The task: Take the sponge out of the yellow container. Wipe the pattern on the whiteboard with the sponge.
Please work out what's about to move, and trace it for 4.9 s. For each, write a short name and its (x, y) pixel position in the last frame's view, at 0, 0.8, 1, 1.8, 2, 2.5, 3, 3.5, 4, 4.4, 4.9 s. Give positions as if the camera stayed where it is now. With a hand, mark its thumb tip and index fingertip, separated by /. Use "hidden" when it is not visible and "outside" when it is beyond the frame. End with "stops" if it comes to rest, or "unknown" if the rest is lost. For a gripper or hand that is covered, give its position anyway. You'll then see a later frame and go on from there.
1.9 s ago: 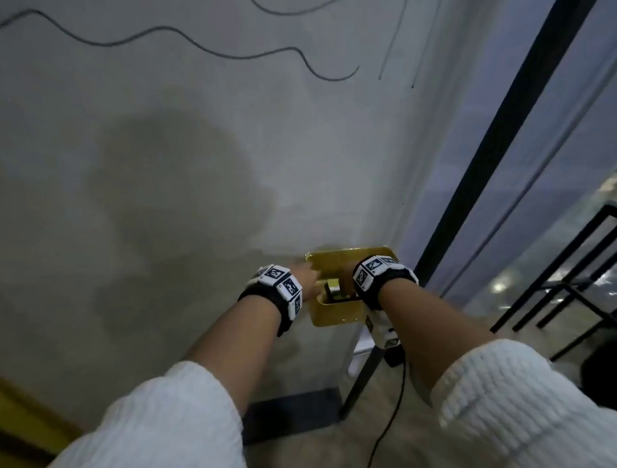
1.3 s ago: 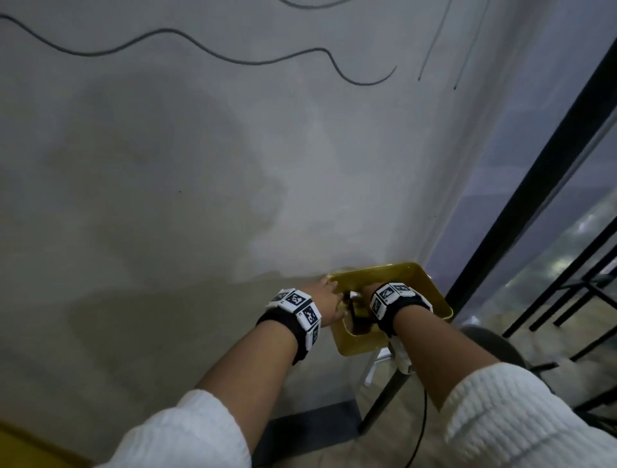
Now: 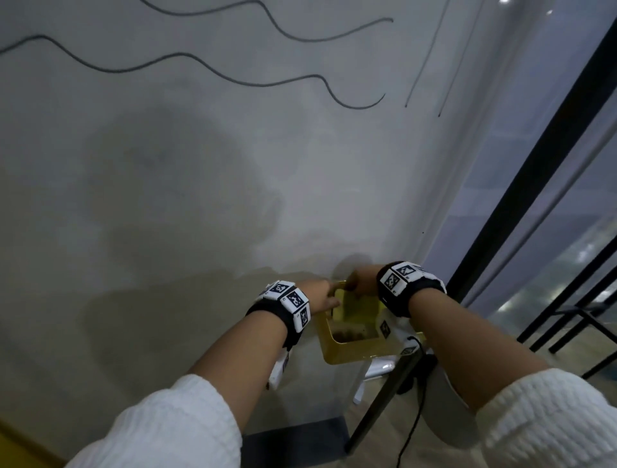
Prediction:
yellow sponge eraser: (358, 302) (173, 29) outside hidden hidden hidden hidden hidden hidden hidden hidden
left hand: (340, 300)/(334, 293) outside outside unknown
right hand: (354, 296)/(349, 293) (239, 113)/(201, 28) outside outside unknown

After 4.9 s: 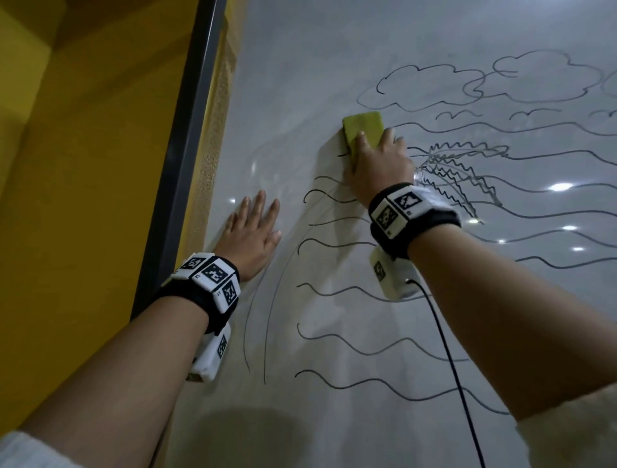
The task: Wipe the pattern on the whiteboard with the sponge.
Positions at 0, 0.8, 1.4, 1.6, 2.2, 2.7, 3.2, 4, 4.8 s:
yellow sponge eraser: (365, 141) (352, 166) (333, 195) (337, 191) (327, 200) (324, 210) (312, 235) (302, 246) (297, 250)
left hand: (279, 232)/(275, 198) (278, 231)/(275, 198) (278, 231)/(274, 199) (275, 234)/(273, 202) (268, 248)/(265, 216) (260, 252)/(252, 223) (254, 258)/(252, 226) (228, 339)/(244, 271) (254, 394)/(236, 302)
right hand: (353, 166)/(364, 131) (342, 198)/(349, 157) (336, 227)/(329, 186) (334, 228)/(332, 185) (332, 233)/(323, 191) (322, 248)/(319, 204) (321, 268)/(305, 228) (311, 278)/(294, 236) (303, 284)/(288, 242)

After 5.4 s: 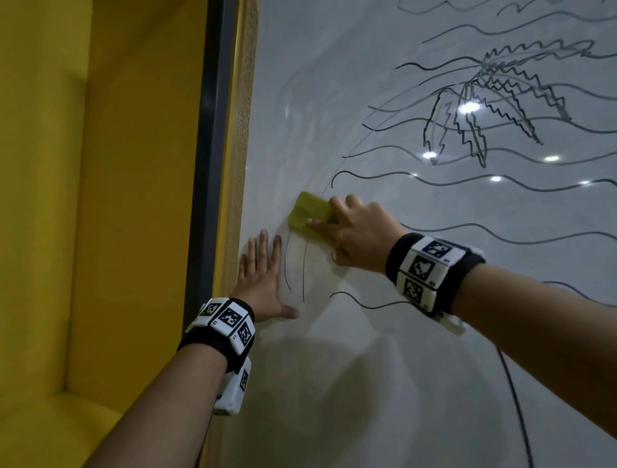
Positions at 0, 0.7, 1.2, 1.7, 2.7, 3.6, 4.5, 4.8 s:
yellow sponge eraser: (320, 220) (319, 276) (324, 251) (325, 224) (307, 289) (324, 212) (341, 178) (348, 167)
left hand: (302, 317)/(275, 235) (301, 319)/(274, 236) (301, 319)/(273, 235) (301, 319)/(273, 235) (301, 318)/(268, 236) (301, 317)/(269, 237) (318, 255)/(294, 211) (316, 255)/(292, 208)
right hand: (333, 243)/(306, 210) (340, 307)/(311, 279) (359, 295)/(329, 266) (348, 276)/(325, 248) (336, 318)/(303, 299) (346, 256)/(324, 225) (341, 215)/(334, 169) (344, 201)/(344, 154)

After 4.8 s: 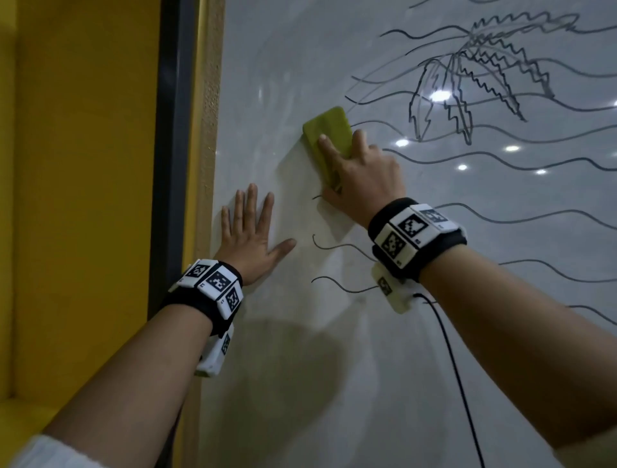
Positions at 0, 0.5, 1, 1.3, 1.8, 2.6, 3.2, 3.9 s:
yellow sponge eraser: (332, 145) (316, 219) (319, 260) (320, 246) (313, 258) (345, 246) (352, 238) (361, 265)
left hand: (298, 241)/(271, 191) (309, 261)/(280, 189) (299, 285)/(278, 192) (299, 285)/(279, 192) (298, 286)/(279, 193) (319, 285)/(305, 195) (319, 286)/(306, 196) (333, 288)/(323, 200)
right hand: (328, 183)/(327, 130) (319, 279)/(315, 227) (325, 307)/(313, 260) (322, 294)/(316, 247) (323, 299)/(310, 257) (341, 293)/(341, 243) (348, 289)/(347, 241) (346, 319)/(347, 252)

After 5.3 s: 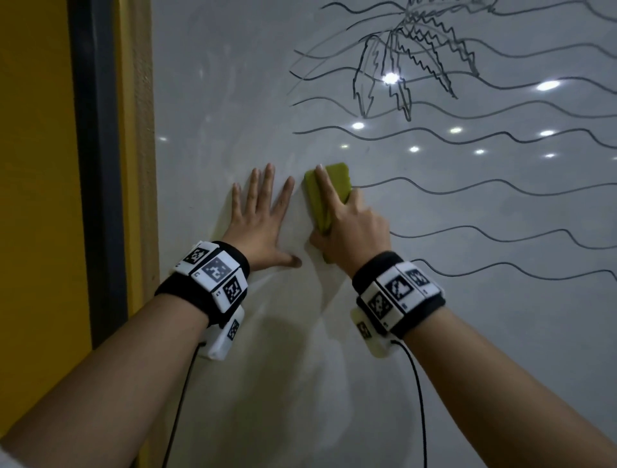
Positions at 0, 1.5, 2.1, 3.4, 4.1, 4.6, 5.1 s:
yellow sponge eraser: (330, 203) (361, 238) (381, 251) (397, 230) (389, 281) (387, 288) (411, 285)
left hand: (303, 263)/(287, 174) (323, 268)/(316, 178) (346, 268)/(331, 180) (343, 266)/(331, 176) (341, 266)/(329, 179) (341, 266)/(330, 180) (350, 273)/(354, 187)
right hand: (316, 229)/(325, 164) (347, 277)/(356, 216) (366, 298)/(372, 235) (377, 255)/(389, 190) (379, 340)/(375, 268) (377, 344)/(378, 270) (400, 340)/(401, 269)

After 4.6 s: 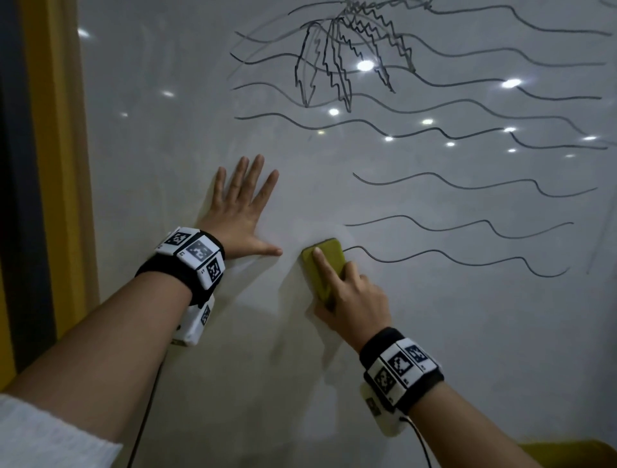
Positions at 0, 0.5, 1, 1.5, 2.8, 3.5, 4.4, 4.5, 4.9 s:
yellow sponge eraser: (327, 272) (350, 269) (360, 277) (358, 266) (373, 262) (394, 230) (398, 275) (402, 275) (409, 265)
left hand: (283, 252)/(272, 167) (292, 259)/(293, 174) (317, 264)/(316, 182) (313, 273)/(316, 184) (321, 262)/(326, 183) (342, 252)/(339, 173) stops
right hand: (315, 324)/(319, 255) (338, 321)/(341, 254) (340, 329)/(350, 264) (337, 311)/(352, 247) (354, 283)/(369, 227) (374, 248)/(392, 194) (371, 309)/(393, 254) (376, 295)/(398, 250) (384, 282)/(413, 230)

